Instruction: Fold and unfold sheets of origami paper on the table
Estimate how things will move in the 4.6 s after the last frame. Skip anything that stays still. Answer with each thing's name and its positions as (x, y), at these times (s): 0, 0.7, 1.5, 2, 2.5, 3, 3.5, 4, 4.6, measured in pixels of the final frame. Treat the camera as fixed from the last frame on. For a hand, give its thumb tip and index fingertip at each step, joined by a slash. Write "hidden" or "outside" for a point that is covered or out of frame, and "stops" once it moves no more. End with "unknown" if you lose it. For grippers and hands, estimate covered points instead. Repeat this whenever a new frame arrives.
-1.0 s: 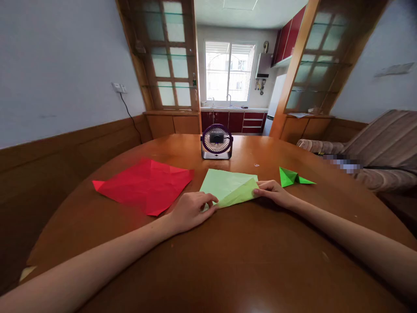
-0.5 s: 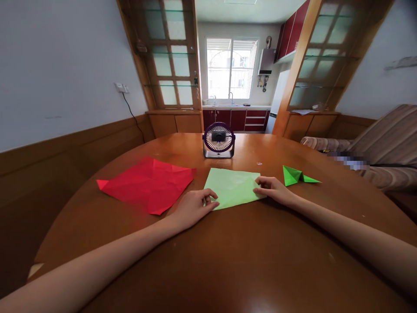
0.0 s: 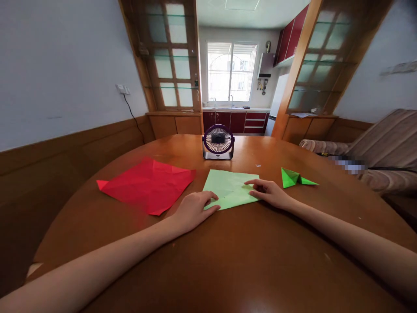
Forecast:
left hand: (218, 206)/(217, 201) (219, 207)/(224, 206) (210, 214)/(212, 206) (200, 219)/(212, 203) (235, 235)/(240, 207) (236, 236)/(239, 207) (242, 232)/(242, 207) (242, 214)/(240, 210) (218, 215)/(216, 218)
right hand: (250, 192)/(244, 185) (250, 193)/(243, 194) stops

